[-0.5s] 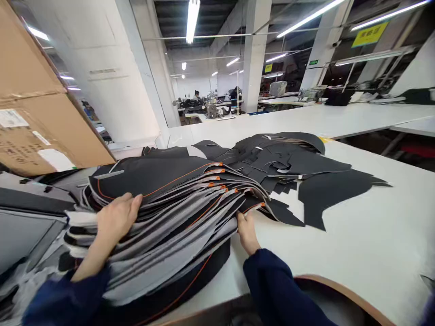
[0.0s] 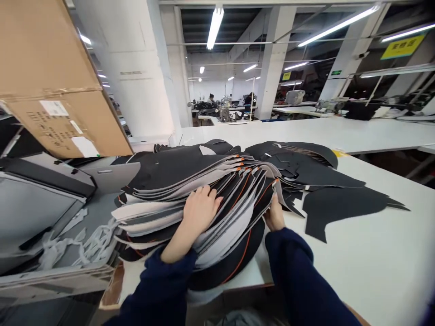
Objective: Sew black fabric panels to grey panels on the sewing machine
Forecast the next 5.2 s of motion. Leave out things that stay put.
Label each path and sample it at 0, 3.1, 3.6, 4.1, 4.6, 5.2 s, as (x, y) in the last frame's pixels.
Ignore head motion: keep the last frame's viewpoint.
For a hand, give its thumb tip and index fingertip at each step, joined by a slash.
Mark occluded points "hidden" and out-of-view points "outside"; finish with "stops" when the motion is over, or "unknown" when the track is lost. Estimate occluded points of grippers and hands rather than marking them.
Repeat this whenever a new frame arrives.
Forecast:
large stack of grey and black panels: (200, 208) (304, 208) stops
small stack of orange-piped black panels: hidden (381, 239) (377, 248) (367, 225) stops
black panel with orange piping: hidden (388, 229) (385, 238) (394, 229) outside outside
curved grey panel with black face: (340, 204) (346, 184) (361, 180) outside outside outside
left hand: (219, 197)/(213, 196) (343, 205)/(330, 203) (362, 169)/(355, 169) outside outside outside
right hand: (270, 192)/(262, 191) (434, 278)/(405, 255) outside/(422, 268) outside/(420, 247) outside outside

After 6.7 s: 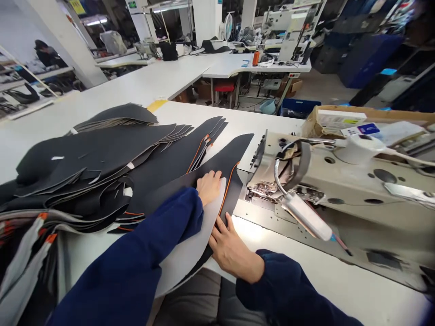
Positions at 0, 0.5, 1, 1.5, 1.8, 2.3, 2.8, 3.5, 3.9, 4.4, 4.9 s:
black panel with orange piping: (204, 177) (207, 185) (208, 186) (209, 187) (209, 187) (210, 187) (208, 191) (211, 180) (215, 172) (220, 164) (220, 157)
curved grey panel with black face: (192, 246) (197, 263) (203, 258) (207, 258) (209, 258) (206, 265) (206, 257) (220, 215) (223, 202) (226, 194) (230, 186)
left hand: (222, 180)/(221, 175) (237, 209)/(241, 201) (242, 205)/(245, 200) (245, 204)/(248, 199) (245, 204)/(247, 199) (252, 216)/(248, 198) (238, 233)/(242, 217) (240, 224)/(240, 221) (240, 227)/(241, 221) (241, 216)/(245, 209) (243, 213)/(244, 211)
right hand: (210, 249)/(206, 235) (214, 261)/(211, 256) (214, 265)/(211, 257) (219, 262)/(215, 253) (220, 263)/(215, 255) (217, 282)/(216, 264) (217, 287)/(216, 261) (221, 265)/(223, 250) (229, 254)/(225, 251) (230, 246)/(228, 237) (233, 237)/(228, 229)

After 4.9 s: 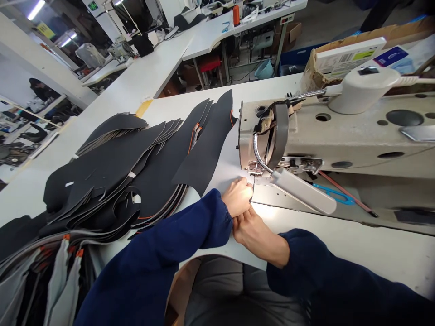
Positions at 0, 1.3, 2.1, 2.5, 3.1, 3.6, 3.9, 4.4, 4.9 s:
black panel with orange piping: (209, 145) (202, 144) (201, 146) (202, 148) (202, 148) (200, 149) (201, 148) (200, 147) (198, 145)
curved grey panel with black face: (228, 172) (228, 155) (226, 154) (226, 153) (227, 154) (227, 153) (227, 151) (226, 147) (226, 142)
left hand: (245, 197)/(248, 194) (244, 193)/(246, 194) (248, 187)/(250, 189) (243, 199)/(248, 190) (238, 197)/(244, 196) (239, 192)/(245, 189) (242, 194)/(243, 195) (247, 187)/(246, 187) (246, 182)/(248, 179)
right hand: (240, 222)/(234, 215) (247, 204)/(243, 195) (240, 207)/(245, 196) (246, 201)/(249, 190) (251, 205)/(249, 198) (253, 205)/(252, 205) (253, 205)/(251, 204) (251, 197)/(252, 195) (254, 198)/(252, 192)

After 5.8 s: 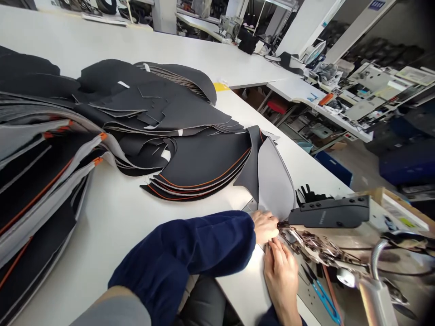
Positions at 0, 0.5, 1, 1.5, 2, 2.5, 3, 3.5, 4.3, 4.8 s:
black panel with orange piping: (251, 168) (251, 165) (251, 173) (262, 183) (260, 183) (256, 179) (252, 204) (251, 204) (244, 200) (252, 218)
curved grey panel with black face: (275, 181) (275, 184) (261, 214) (271, 223) (265, 223) (255, 224) (250, 274) (241, 276) (228, 265) (220, 313)
left hand: (273, 232)/(270, 232) (267, 232)/(266, 232) (230, 264)/(236, 254) (238, 253)/(232, 246) (222, 253)/(220, 247) (225, 230)/(224, 209) (250, 310)/(243, 302) (237, 265)/(246, 259) (214, 222)/(219, 200) (246, 254)/(243, 207)
right hand: (268, 252)/(267, 241) (274, 257)/(271, 250) (265, 248)/(257, 239) (271, 255)/(276, 240) (264, 252)/(262, 247) unknown

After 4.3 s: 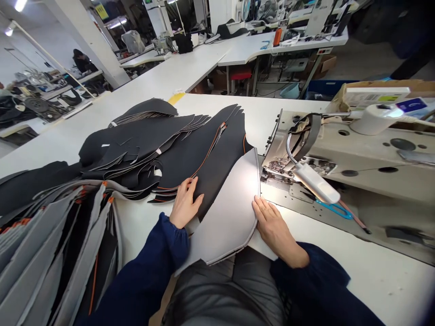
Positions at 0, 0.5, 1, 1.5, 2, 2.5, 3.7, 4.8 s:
black panel with orange piping: (217, 168) (220, 175) (217, 172) (216, 170) (217, 170) (212, 169) (215, 175) (225, 179)
curved grey panel with black face: (228, 217) (221, 244) (216, 246) (214, 242) (216, 243) (219, 225) (222, 231) (226, 249)
left hand: (201, 194)/(199, 178) (210, 196)/(207, 171) (204, 200)/(200, 173) (204, 200)/(200, 172) (205, 201)/(200, 173) (212, 213)/(211, 191) (196, 200)/(193, 190) (221, 174)/(224, 163)
right hand: (263, 219)/(251, 203) (257, 224)/(247, 219) (257, 241)/(253, 245) (259, 236)/(253, 235) (260, 230)/(251, 222) (247, 212)/(250, 219) (266, 222)/(249, 204) (265, 194)/(255, 185)

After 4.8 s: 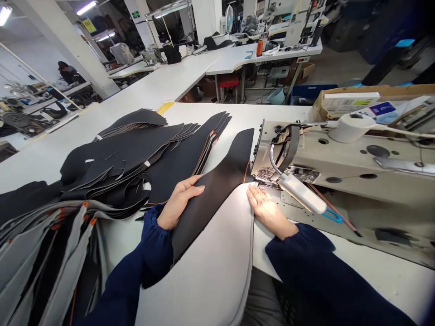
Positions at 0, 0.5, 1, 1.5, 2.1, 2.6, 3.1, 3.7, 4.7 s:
black panel with orange piping: (214, 190) (212, 189) (213, 188) (220, 180) (224, 173) (227, 167) (230, 161) (231, 154) (235, 147)
curved grey panel with black face: (217, 267) (218, 259) (217, 259) (207, 258) (212, 248) (210, 240) (214, 229) (217, 219) (220, 214)
left hand: (206, 188)/(211, 175) (203, 186)/(206, 176) (202, 203)/(201, 183) (206, 219)/(206, 191) (209, 214)/(211, 186) (213, 205)/(214, 180) (215, 198)/(217, 175) (217, 191)/(219, 169) (221, 183)/(223, 160)
right hand: (256, 202)/(246, 193) (257, 202)/(248, 192) (254, 209)/(248, 198) (248, 247)/(239, 227) (249, 243)/(242, 225) (249, 237)/(243, 219) (249, 233)/(244, 216) (251, 225)/(245, 211) (252, 219)/(246, 207)

